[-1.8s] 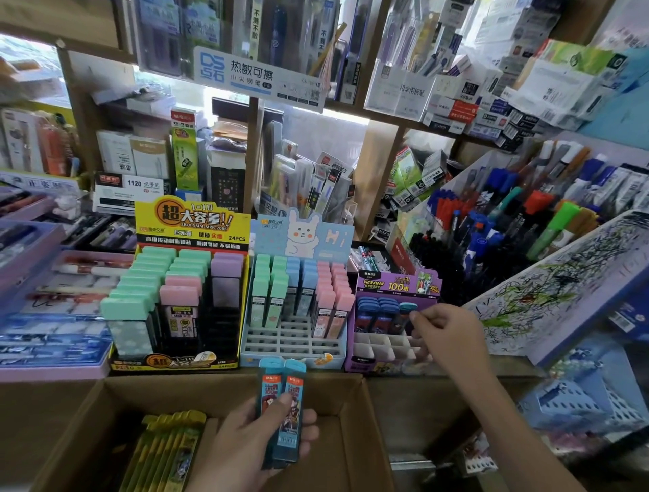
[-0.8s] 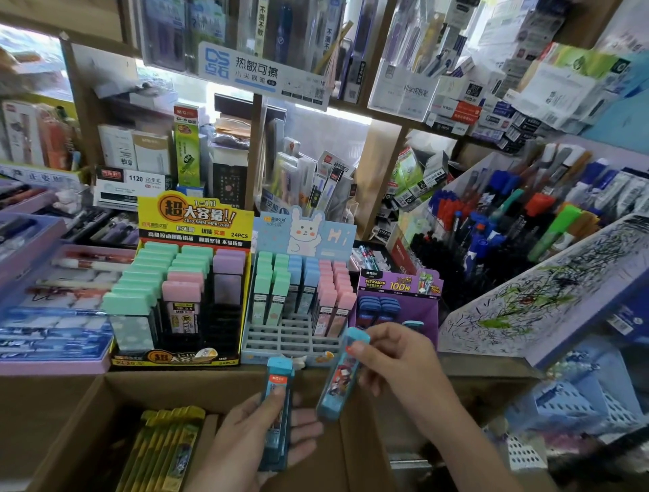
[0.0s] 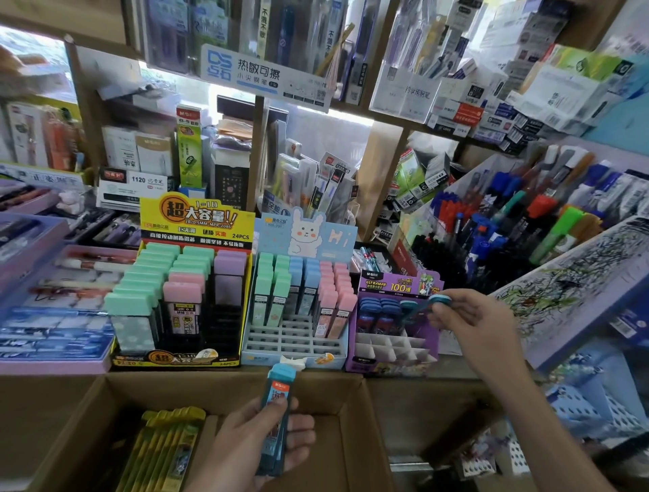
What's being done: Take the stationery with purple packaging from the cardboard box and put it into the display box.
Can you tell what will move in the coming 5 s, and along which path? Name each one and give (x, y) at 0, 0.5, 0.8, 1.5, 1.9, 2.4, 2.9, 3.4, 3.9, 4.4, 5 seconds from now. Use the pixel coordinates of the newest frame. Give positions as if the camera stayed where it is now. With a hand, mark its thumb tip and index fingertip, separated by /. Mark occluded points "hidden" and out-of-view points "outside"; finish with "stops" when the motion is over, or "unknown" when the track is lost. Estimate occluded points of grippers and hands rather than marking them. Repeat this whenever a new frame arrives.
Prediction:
teal pencil lead case: (424, 312) (406, 319) (406, 323) (406, 323) (406, 323) (406, 323) hidden hidden hidden hidden hidden
teal pencil lead case: (275, 419) (277, 420) (285, 419) (295, 414) (340, 380) (428, 318) (412, 317) (406, 324) stops
teal pencil lead case: hidden hidden (273, 411) (277, 417) (276, 423) (279, 424) (277, 423) (276, 423) (293, 430) (358, 381) (446, 310)
left hand: (291, 403)/(301, 413) (291, 407)/(300, 413) (302, 414)/(300, 405) (310, 425)/(307, 405) (292, 399)/(301, 411) (292, 402)/(305, 413) (291, 400)/(305, 415) (288, 399)/(302, 410) (302, 413)/(309, 410) (313, 456)/(303, 457) (311, 481)/(297, 473)
right hand: (436, 310)/(434, 301) (420, 315)/(418, 308) (415, 313)/(423, 324) (312, 369)/(311, 367) (358, 354)/(360, 350) (447, 310)/(448, 304) (425, 311)/(424, 302) (418, 325)/(421, 323) (323, 370)/(322, 372) (378, 357)/(375, 354) (465, 296)/(462, 292)

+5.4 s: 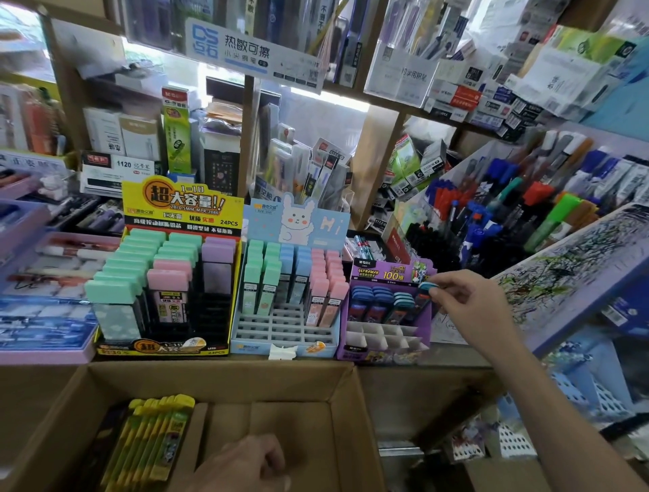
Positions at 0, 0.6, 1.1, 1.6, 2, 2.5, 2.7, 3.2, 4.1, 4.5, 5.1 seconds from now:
bunch of yellow and purple lead cases: (145, 442) (145, 442) (145, 442) (150, 446) (155, 445) (172, 452) (176, 454) (182, 460) (216, 452) (256, 445) (259, 462)
left hand: (303, 473)/(288, 465) (304, 474)/(289, 466) (269, 449)/(259, 442) (155, 437)/(143, 415) (157, 438)/(145, 411) (145, 455)/(146, 425) (147, 459)/(151, 439) (173, 470)/(166, 445) (217, 435)/(221, 430) (254, 422)/(249, 417) (265, 447)/(267, 441)
right hand: (434, 290)/(427, 282) (427, 299)/(434, 304) (371, 333)/(370, 333) (223, 432)/(218, 425) (205, 442)/(210, 434) (206, 446)/(207, 431) (204, 449)/(208, 429) (197, 459)/(199, 440) (223, 428)/(208, 423) (261, 420)/(244, 412) (268, 439)/(249, 430)

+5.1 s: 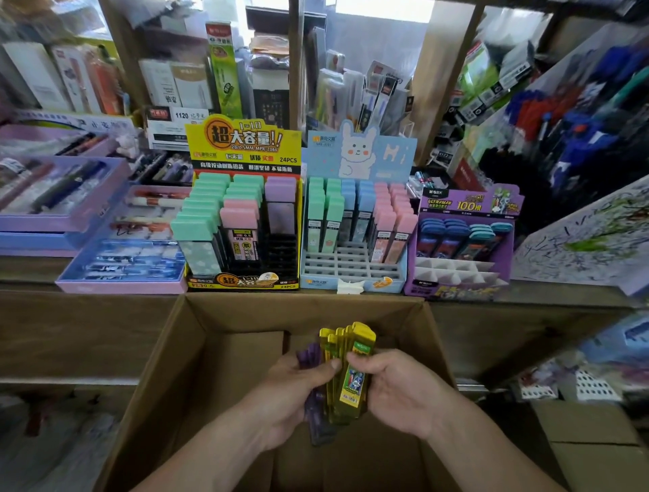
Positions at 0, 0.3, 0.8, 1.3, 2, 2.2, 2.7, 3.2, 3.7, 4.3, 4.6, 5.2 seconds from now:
teal pencil lead case: (496, 238) (496, 238) (496, 238) (496, 238) (496, 238) (496, 238) (496, 238) (496, 238) (496, 238) (500, 233) (542, 210) (491, 241)
bunch of yellow and purple lead cases: (337, 379) (337, 379) (339, 374) (339, 347) (332, 346) (331, 348) (322, 339) (324, 334) (334, 335) (341, 335) stops
left hand: (341, 368)/(340, 365) (342, 366)/(337, 359) (368, 379)/(347, 349) (372, 352)/(347, 317) (367, 351)/(357, 324) (367, 353)/(357, 331) (356, 353)/(346, 327) (356, 340)/(344, 317) (366, 339)/(353, 317) (373, 340)/(360, 320) stops
right hand: (343, 362)/(324, 354) (347, 362)/(328, 351) (356, 356)/(323, 347) (357, 336)/(334, 317) (356, 326)/(330, 311) (352, 330)/(332, 314) (411, 301)/(399, 291) (517, 233)/(517, 218) (504, 234)/(510, 230) (519, 224)/(525, 225) (573, 193)/(578, 188) (516, 230)/(513, 227)

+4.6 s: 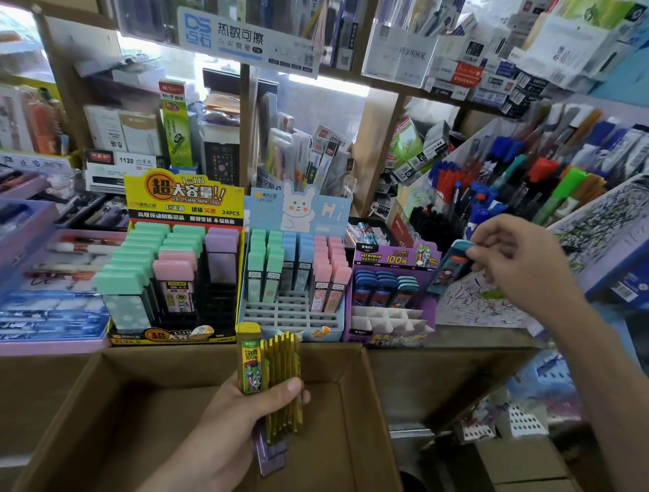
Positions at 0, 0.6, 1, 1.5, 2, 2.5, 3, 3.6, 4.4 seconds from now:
teal pencil lead case: (449, 268) (412, 294) (405, 300) stops
yellow pencil lead case: hidden hidden hidden (310, 393) (319, 389) (440, 295) (434, 278) (421, 287) (422, 280)
left hand: (302, 397)/(294, 373) (304, 398)/(296, 374) (308, 399)/(300, 375) (312, 402)/(314, 378) (316, 401)/(315, 376) (302, 392)/(310, 377) (307, 391)/(308, 379) (307, 395)/(307, 382) (297, 389)/(305, 374)
right hand: (473, 252)/(475, 250) (436, 282)/(431, 280) (417, 286)/(425, 288) (315, 340)/(313, 329) (322, 342)/(323, 334) (458, 268)/(454, 264) (454, 263)/(446, 260) (430, 278)/(425, 276) (345, 319)/(343, 314)

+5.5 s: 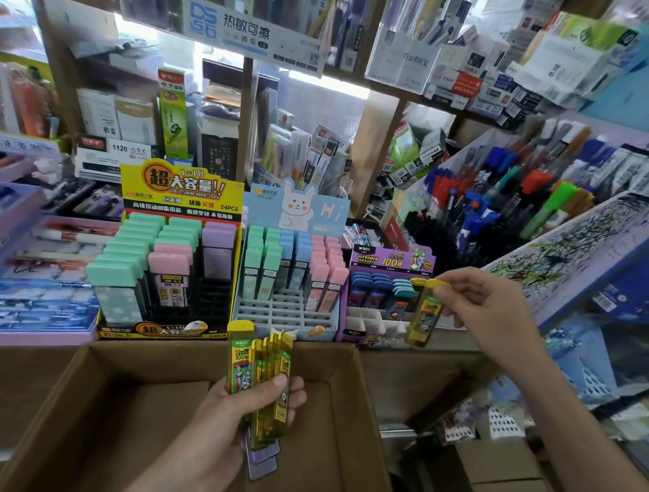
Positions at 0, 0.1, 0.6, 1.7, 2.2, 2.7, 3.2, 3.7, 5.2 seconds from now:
yellow pencil lead case: (427, 313) (435, 301) (426, 285) (418, 286) (418, 286) (418, 286) (418, 286) hidden hidden
yellow pencil lead case: (282, 385) (283, 386) (283, 383) (290, 384) (296, 388) (340, 350) (431, 298) (425, 289) (414, 296)
left hand: (289, 390)/(290, 371) (290, 391)/(291, 374) (291, 399)/(292, 382) (291, 416)/(295, 397) unknown
right hand: (435, 293)/(431, 287) (450, 283)/(446, 277) (438, 276)/(431, 271) (367, 324)/(363, 316) (301, 364)/(304, 353) (351, 330)/(351, 322) (447, 286)/(445, 282) (448, 280)/(442, 274) (293, 355)/(299, 344)

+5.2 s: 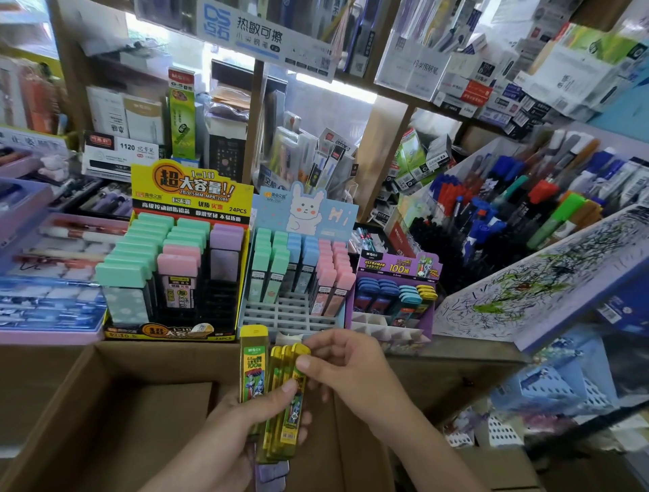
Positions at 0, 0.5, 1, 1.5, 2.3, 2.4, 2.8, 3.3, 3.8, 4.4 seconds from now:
yellow pencil lead case: (294, 400) (381, 338) (437, 305) (427, 308) (427, 305) (427, 305) (427, 305) (427, 305) (427, 305) hidden
yellow pencil lead case: hidden (282, 401) (284, 403) (282, 402) (283, 400) (283, 401) (286, 401) (386, 324) (458, 311) (426, 309)
left hand: (299, 409)/(299, 406) (298, 392)/(297, 393) (300, 390)/(300, 393) (297, 390)/(300, 392) (295, 387)/(302, 392) (295, 389)/(301, 392) (295, 388)/(303, 396) (293, 385)/(298, 389) (284, 368)/(301, 392) (284, 372)/(301, 395)
right hand: (300, 361)/(305, 349) (398, 322)/(397, 314) (454, 294)/(453, 288) (445, 296)/(439, 292) (378, 316)/(376, 310) (350, 333)/(345, 325) (301, 360)/(299, 350) (411, 314)/(406, 305) (477, 296)/(476, 288) (442, 299)/(440, 291)

